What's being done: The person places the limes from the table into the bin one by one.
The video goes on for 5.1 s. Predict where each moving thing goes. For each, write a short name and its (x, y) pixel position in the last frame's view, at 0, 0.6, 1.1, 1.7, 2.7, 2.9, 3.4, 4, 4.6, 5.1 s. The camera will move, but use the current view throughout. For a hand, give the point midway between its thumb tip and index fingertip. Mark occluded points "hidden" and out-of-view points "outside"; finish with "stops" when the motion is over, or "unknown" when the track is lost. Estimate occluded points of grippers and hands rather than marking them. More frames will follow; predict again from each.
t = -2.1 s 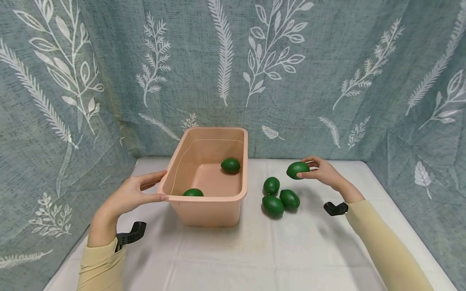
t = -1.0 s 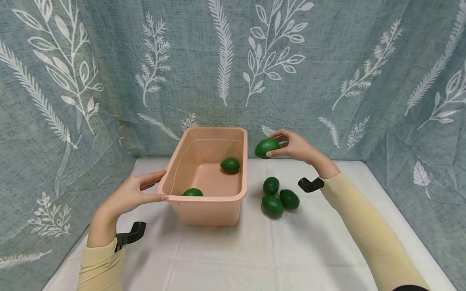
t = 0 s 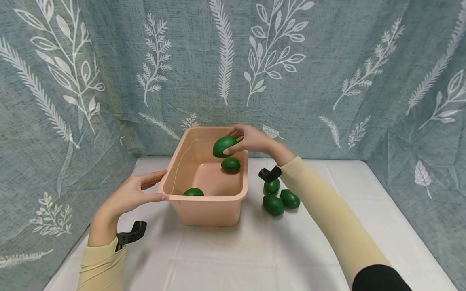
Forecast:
green lime: (225, 146) (229, 191) stops
right hand: (216, 143) (207, 146) (229, 147) (256, 155) (277, 181) (281, 185) (282, 192) (279, 193) (280, 193) (284, 190)

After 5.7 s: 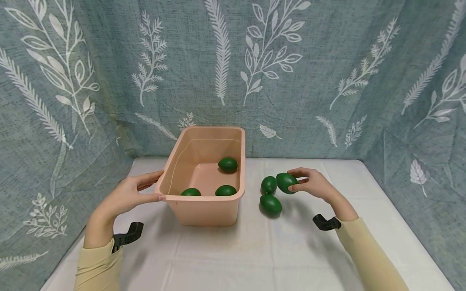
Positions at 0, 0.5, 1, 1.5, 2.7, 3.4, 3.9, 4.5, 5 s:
green lime: (287, 183) (277, 170) (266, 156) (247, 148) (207, 148) (208, 189) stops
right hand: (277, 179) (268, 167) (257, 153) (238, 145) (198, 143) (217, 142) (240, 154) (259, 179) (264, 196)

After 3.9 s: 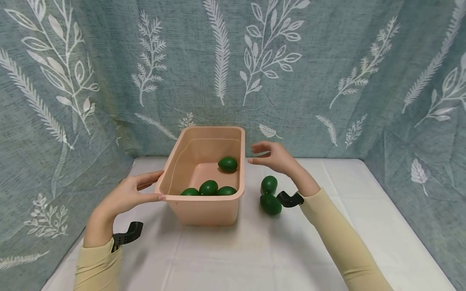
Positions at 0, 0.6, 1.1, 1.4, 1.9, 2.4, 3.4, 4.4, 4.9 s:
green lime: (271, 204) (271, 204) (271, 204) (270, 205) (270, 205) (275, 199) (268, 165) (237, 148) (218, 147)
right hand: (239, 153) (259, 178) (264, 195) (262, 200) (262, 202) (267, 195) (262, 162) (233, 146) (217, 144)

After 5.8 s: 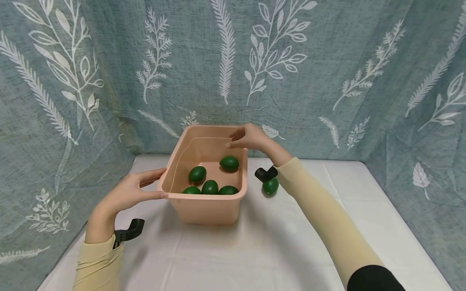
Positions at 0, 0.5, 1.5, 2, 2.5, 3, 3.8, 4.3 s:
green lime: (270, 187) (270, 187) (270, 187) (270, 187) (271, 186) (273, 186) (275, 171) (271, 159)
right hand: (218, 141) (241, 144) (265, 166) (266, 176) (260, 179) (260, 180) (262, 166) (258, 154)

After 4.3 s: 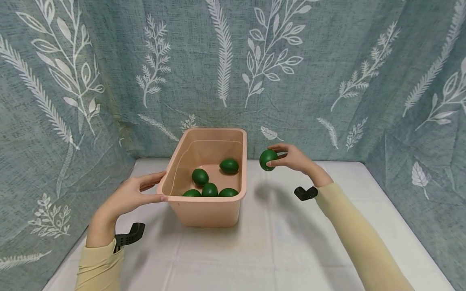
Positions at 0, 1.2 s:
green lime: (269, 160) (230, 147)
right hand: (257, 155) (223, 139)

